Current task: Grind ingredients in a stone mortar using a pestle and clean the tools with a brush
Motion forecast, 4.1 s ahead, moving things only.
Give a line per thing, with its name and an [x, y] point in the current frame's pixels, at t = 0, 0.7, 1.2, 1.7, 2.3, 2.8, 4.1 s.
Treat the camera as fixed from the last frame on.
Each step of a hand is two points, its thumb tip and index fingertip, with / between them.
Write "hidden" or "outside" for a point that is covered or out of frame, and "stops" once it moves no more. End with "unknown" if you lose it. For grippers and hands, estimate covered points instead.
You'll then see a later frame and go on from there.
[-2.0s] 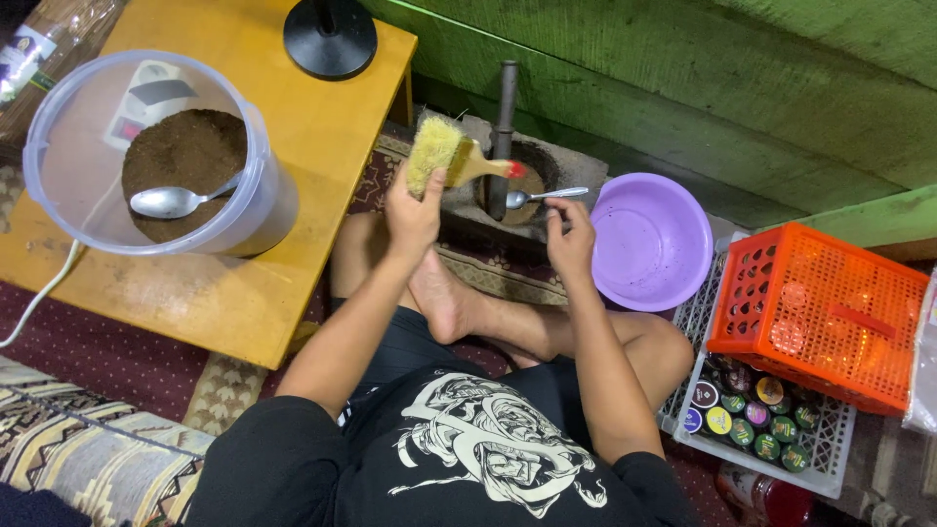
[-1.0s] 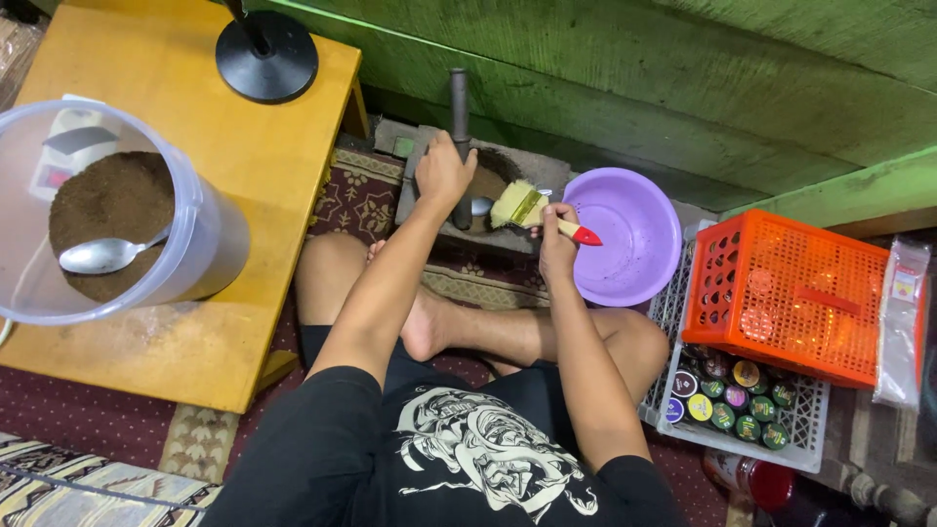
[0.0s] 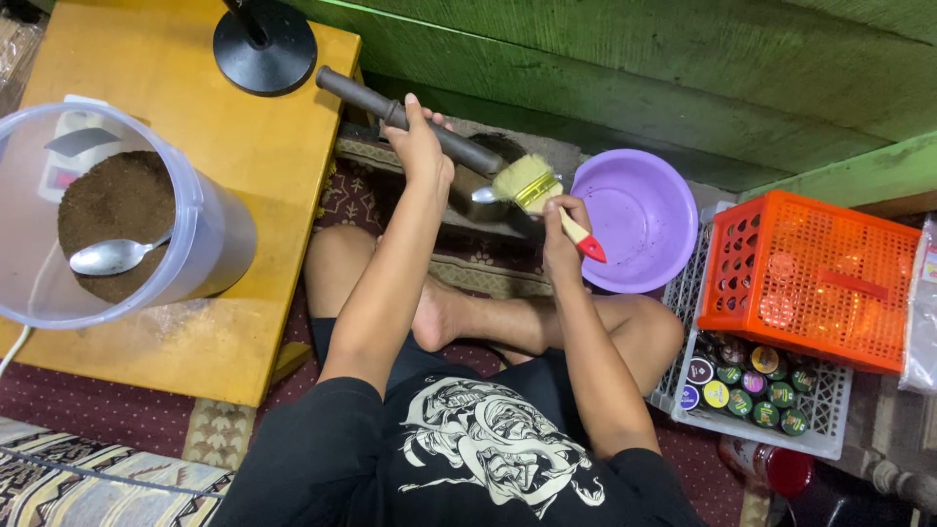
paintbrush with red-tipped wooden handle: [548, 201] [539, 198] [534, 197] [564, 197] [546, 209] [566, 195] [561, 230]
long dark pestle: [411, 123] [399, 121] [406, 122] [419, 122] [427, 119] [432, 124] [418, 116]
left hand: [407, 99]/[401, 103] [416, 108]/[386, 111] [399, 106]/[406, 108] [413, 94]/[418, 102] [430, 96]/[431, 102] [431, 98]/[433, 106] [413, 93]/[415, 100]
right hand: [549, 206]/[550, 203] [540, 204]/[537, 195] [541, 211]/[544, 183] [576, 214]/[576, 193] [548, 221]/[543, 213] [556, 205]/[547, 194] [519, 196]/[536, 177]

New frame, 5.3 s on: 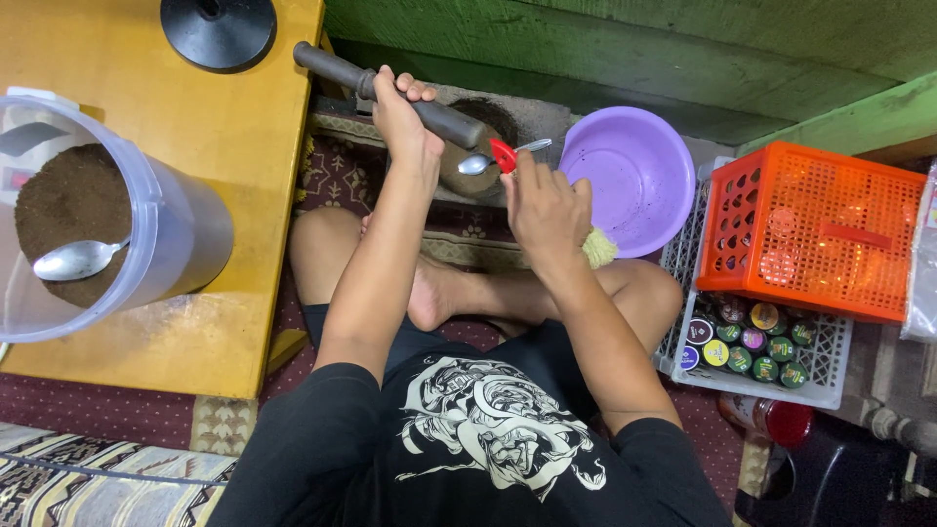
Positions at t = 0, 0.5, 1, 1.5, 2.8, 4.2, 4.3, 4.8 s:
paintbrush with red-tipped wooden handle: [553, 203] [549, 199] [546, 205] [555, 195] [551, 153] [561, 167] [551, 167] [564, 168]
left hand: [382, 69]/[390, 80] [383, 73]/[389, 82] [386, 77]/[393, 87] [387, 76]/[394, 87] [395, 76]/[399, 83] [337, 70]/[386, 51] [342, 59]/[385, 56] [340, 73]/[373, 66]
right hand: [507, 169]/[526, 146] [505, 163]/[524, 137] [501, 170]/[522, 145] [516, 165]/[531, 142] [600, 125]/[593, 128] [608, 149]/[599, 160] [595, 154]/[589, 154] [629, 165]/[610, 173]

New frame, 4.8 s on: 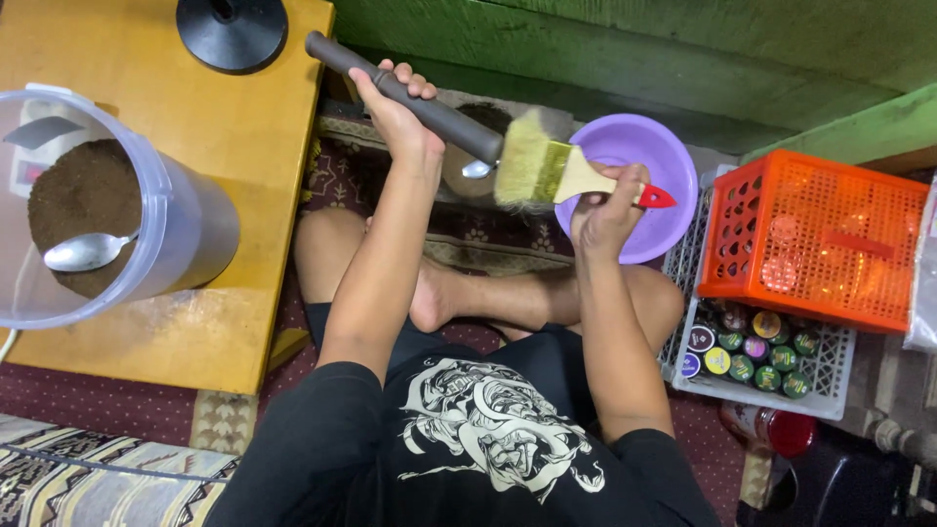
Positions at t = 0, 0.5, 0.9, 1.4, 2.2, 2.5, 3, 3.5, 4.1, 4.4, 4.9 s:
paintbrush with red-tipped wooden handle: [568, 171] [542, 161] [521, 171] [485, 180] [454, 193] [451, 194] [450, 192] [453, 192] [484, 179] [459, 200] [304, 145]
long dark pestle: [406, 97] [392, 98] [342, 107] [267, 122] [178, 110] [184, 101] [188, 96] [189, 95] [154, 151] stops
left hand: [350, 73]/[383, 67] [336, 64]/[368, 59] [308, 80]/[329, 71] [257, 94]/[269, 93] [199, 64]/[186, 84] [198, 57]/[178, 85] [188, 58]/[175, 87] [185, 56]/[169, 87] [344, 148]/[348, 131] [468, 195]/[470, 174] [349, 145]/[343, 128]
right hand: [633, 169]/[614, 177] [554, 177]/[556, 163] [551, 182]/[548, 169] [527, 180]/[527, 167] [504, 182]/[501, 171] [503, 182]/[500, 173] [499, 183]/[497, 173] [500, 184]/[498, 175] [530, 159]/[532, 144] [503, 160]/[494, 146] [537, 174]/[538, 163]

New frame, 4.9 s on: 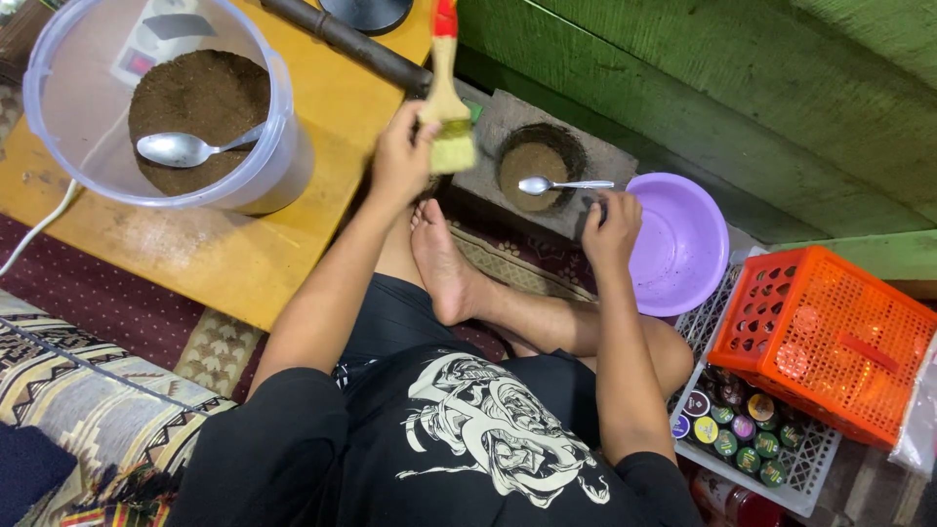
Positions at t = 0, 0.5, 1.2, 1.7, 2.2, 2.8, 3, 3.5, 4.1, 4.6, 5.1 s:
paintbrush with red-tipped wooden handle: [445, 100] [337, 77] [346, 71] stops
translucent plastic tub of brown powder: [165, 102] [165, 102] [165, 102] [165, 102] [180, 104] [199, 117] [201, 121] [434, 124] [554, 227] [577, 237] [565, 266]
left hand: [436, 125]/[436, 108] [344, 100]/[303, 72] [365, 155]/[357, 127] [214, 235]/[245, 227] [36, 108]/[65, 93] [43, 110]/[65, 81] [49, 108]/[82, 88] [325, 112]/[333, 73] [491, 208]/[491, 177] [519, 221]/[519, 187] [507, 255]/[505, 220]
right hand: [591, 204]/[595, 195] [592, 215]/[584, 200] [592, 201]/[590, 198] [571, 175]/[566, 162] [555, 163]/[545, 156] [318, 63]/[305, 41] [296, 80]/[287, 50] [548, 131]/[536, 87] [633, 252]/[633, 225] [649, 262]/[649, 240] [625, 289]/[629, 269]

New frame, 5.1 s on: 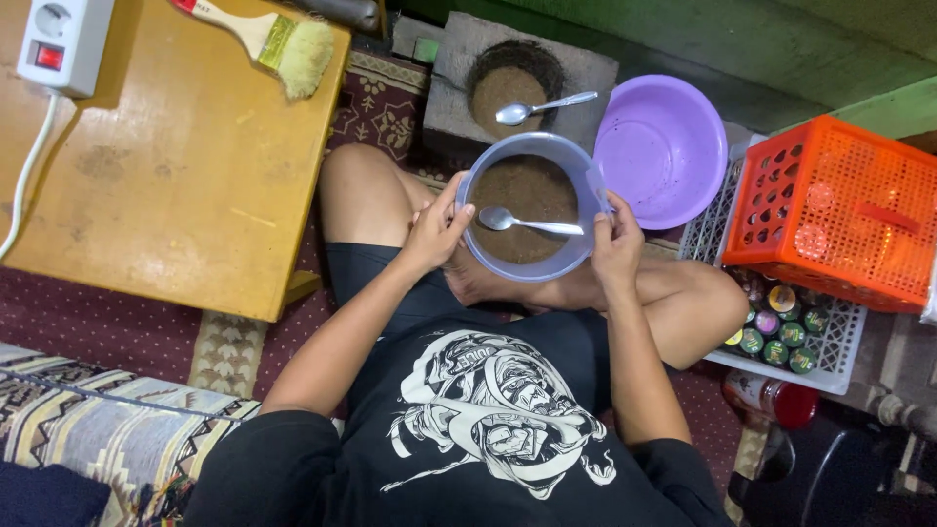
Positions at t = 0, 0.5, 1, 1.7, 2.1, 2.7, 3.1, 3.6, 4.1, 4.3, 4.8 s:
translucent plastic tub of brown powder: [531, 206] [543, 214] [544, 208] stops
metal spoon: [523, 222] [523, 222] [523, 222] [555, 199] [556, 200] [534, 216] [540, 222] [555, 200] [572, 175] [579, 164] hidden
metal spoon: [543, 107] [543, 107] [543, 107] [557, 100] [548, 86] [488, 120] hidden hidden hidden hidden hidden
left hand: [469, 208]/[461, 170] [492, 207]/[487, 183] [478, 170]/[479, 172] [541, 102]/[537, 91] [548, 83]/[540, 86] [496, 117]/[498, 123] [509, 185]/[509, 178] [516, 204]/[513, 206] [524, 180]/[522, 174] stops
right hand: [602, 217]/[604, 194] [600, 223]/[600, 202] [617, 148]/[609, 137] [585, 215]/[582, 205] [570, 216]/[570, 208] [557, 226]/[557, 231] [538, 225]/[539, 218] [556, 217]/[564, 220] [525, 211]/[529, 200] [552, 189]/[554, 170] [521, 202]/[518, 190]

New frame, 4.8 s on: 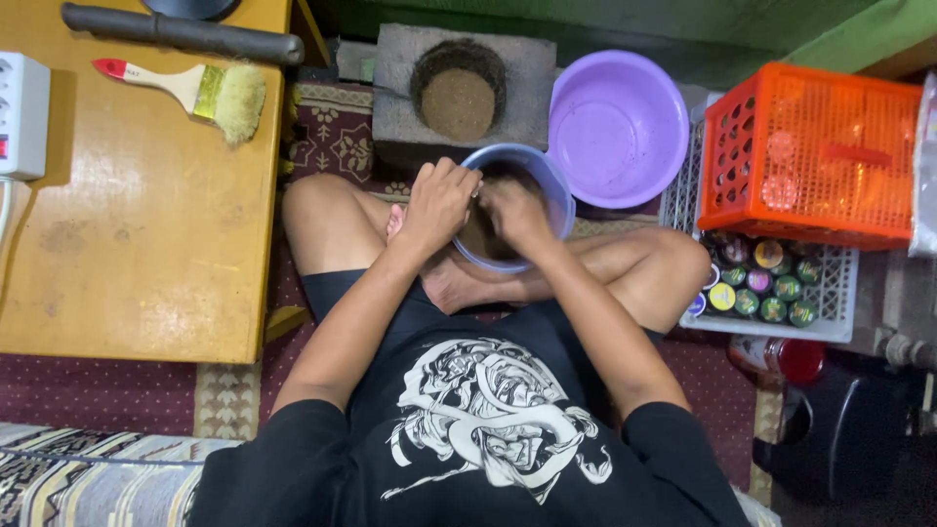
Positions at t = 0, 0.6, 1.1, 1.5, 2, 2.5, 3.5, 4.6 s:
left hand: [477, 185]/[475, 180] [483, 207]/[474, 212] [482, 212]/[472, 207] [481, 194]/[475, 188] [477, 196]/[467, 196] [470, 212]/[460, 213] [467, 182]/[464, 180] [475, 175]/[463, 169]
right hand: [486, 204]/[481, 193] [524, 211]/[536, 218] [541, 206]/[551, 214] [547, 185]/[555, 187] [520, 187]/[528, 185] [534, 216]/[535, 212] [524, 177]/[526, 192] [540, 182]/[536, 193]

